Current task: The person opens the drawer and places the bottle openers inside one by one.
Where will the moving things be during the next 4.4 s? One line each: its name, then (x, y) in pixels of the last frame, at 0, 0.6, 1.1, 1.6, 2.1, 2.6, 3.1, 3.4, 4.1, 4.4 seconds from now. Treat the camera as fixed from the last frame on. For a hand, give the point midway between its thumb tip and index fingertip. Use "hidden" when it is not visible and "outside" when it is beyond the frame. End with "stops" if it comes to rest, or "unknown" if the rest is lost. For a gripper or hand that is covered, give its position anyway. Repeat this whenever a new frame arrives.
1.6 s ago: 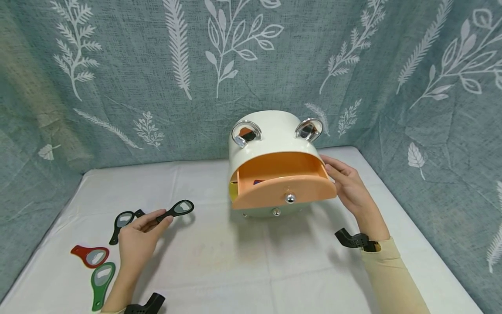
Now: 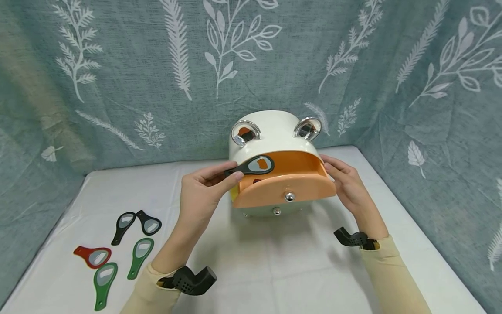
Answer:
black bottle opener: (252, 167) (263, 165) hidden hidden hidden hidden hidden hidden hidden hidden
left hand: (230, 169) (241, 167) (250, 169) (228, 173) (253, 193) (274, 198) (276, 198) (278, 198) stops

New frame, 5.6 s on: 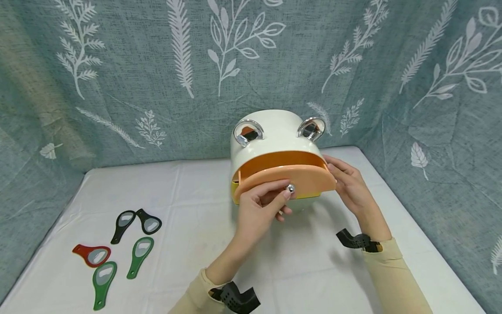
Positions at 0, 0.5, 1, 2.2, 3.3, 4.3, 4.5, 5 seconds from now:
orange drawer: (285, 177) (283, 173) (281, 170) stops
yellow drawer: (296, 195) (296, 195) (296, 195) (296, 195) (296, 195) (279, 190) stops
left hand: (280, 187) (276, 181) (276, 176) (271, 173) (269, 193) (273, 192) stops

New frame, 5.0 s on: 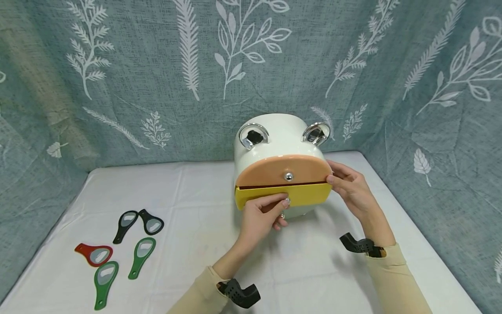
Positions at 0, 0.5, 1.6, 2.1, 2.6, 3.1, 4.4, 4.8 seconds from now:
yellow drawer: (284, 196) (287, 201) (291, 213) stops
left hand: (278, 198) (282, 205) (286, 224) (258, 252) (173, 221) (142, 210) (146, 219) (146, 219)

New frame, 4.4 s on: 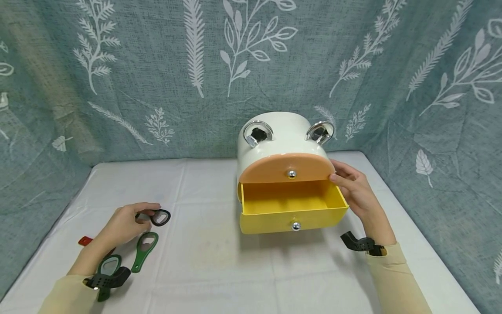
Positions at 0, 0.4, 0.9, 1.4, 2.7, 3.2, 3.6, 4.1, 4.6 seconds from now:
black bottle opener: (155, 216) (156, 216) (161, 220) (164, 220) (168, 213) (172, 215) (171, 196) (230, 191) (267, 194)
left hand: (149, 214) (150, 213) (155, 218) (157, 218) (160, 212) (163, 213) (159, 197) (213, 191) (251, 192)

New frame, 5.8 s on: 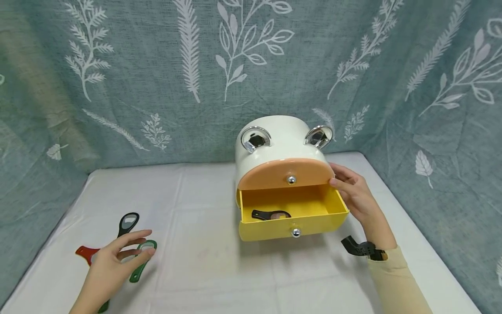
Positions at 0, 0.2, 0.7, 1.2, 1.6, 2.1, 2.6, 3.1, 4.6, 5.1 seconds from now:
green bottle opener: (144, 257) (144, 257) (144, 257) (146, 256) (151, 254) (156, 257) (161, 255) (164, 254) (162, 243) (168, 218)
left hand: (148, 237) (142, 239) (141, 243) (143, 249) (143, 249) (145, 253) (153, 252) (157, 253) (150, 240) (153, 220)

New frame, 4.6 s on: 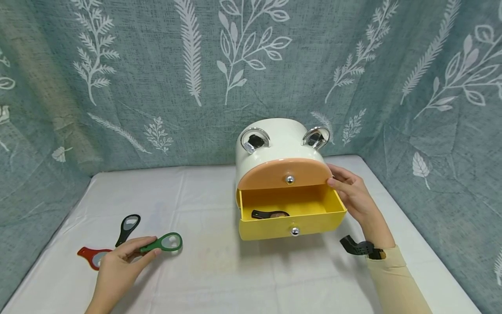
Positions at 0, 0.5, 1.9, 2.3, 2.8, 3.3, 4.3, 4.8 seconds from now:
green bottle opener: (163, 243) (170, 218) (269, 202) (265, 216) stops
left hand: (152, 240) (155, 219) (255, 202) (252, 199) (205, 207) (151, 218) (122, 226) (118, 228)

